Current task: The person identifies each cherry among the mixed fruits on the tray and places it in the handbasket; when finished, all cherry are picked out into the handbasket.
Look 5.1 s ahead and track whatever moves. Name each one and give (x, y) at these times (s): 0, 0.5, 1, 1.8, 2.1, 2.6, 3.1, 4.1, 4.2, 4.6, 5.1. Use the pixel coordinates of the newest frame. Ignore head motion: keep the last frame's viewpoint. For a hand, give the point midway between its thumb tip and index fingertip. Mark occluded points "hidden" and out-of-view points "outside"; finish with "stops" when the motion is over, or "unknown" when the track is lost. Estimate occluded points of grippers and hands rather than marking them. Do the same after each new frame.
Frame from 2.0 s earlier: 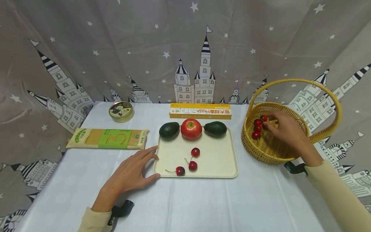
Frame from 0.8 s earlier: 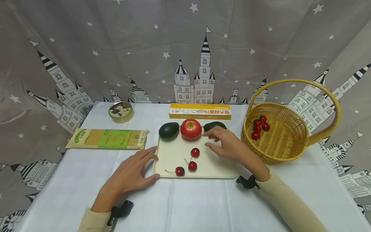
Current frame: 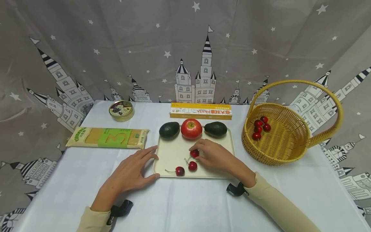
red cherry with stem: (195, 153) (196, 155) (202, 152) (226, 144) (236, 138) (251, 131) (262, 129) (267, 131) stops
right hand: (187, 155) (187, 157) (193, 154) (217, 146) (227, 140) (242, 133) (253, 130) (257, 132) stops

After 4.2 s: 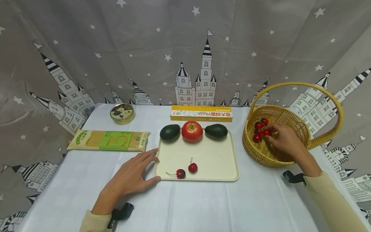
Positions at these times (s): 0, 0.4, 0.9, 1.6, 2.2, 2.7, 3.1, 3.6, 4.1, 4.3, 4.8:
red cherry with stem: (193, 168) (193, 168) (193, 168) (193, 168) (193, 168) (193, 168) (193, 168) (193, 168) (193, 168) (197, 169) (202, 162)
right hand: (257, 134) (258, 135) (258, 134) (250, 129) (224, 136) (204, 147) (194, 157) (188, 166) (188, 170) (189, 172) (194, 165)

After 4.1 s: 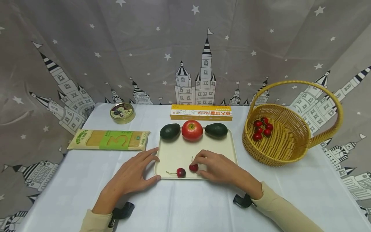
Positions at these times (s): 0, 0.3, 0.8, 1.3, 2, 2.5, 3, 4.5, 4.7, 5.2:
red cherry with stem: (194, 167) (197, 168) (202, 162) (222, 148) (248, 133) (259, 131) (266, 134) stops
right hand: (188, 169) (189, 171) (194, 165) (214, 151) (239, 135) (251, 133) (256, 134) (256, 136) (255, 134) (243, 128)

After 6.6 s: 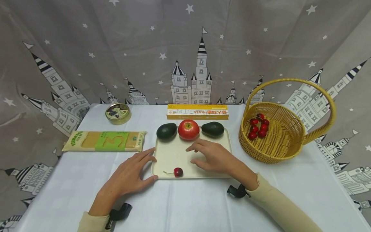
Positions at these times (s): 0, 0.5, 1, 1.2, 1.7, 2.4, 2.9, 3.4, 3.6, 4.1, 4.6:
red cherry with stem: (178, 172) (178, 172) (178, 173) (178, 173) (181, 173) (200, 157) (226, 143) (247, 132) (252, 131) (258, 132) hidden
right hand: (183, 156) (174, 168) (170, 176) (171, 176) (172, 175) (193, 161) (217, 147) (238, 134) (244, 133) (252, 133) unknown

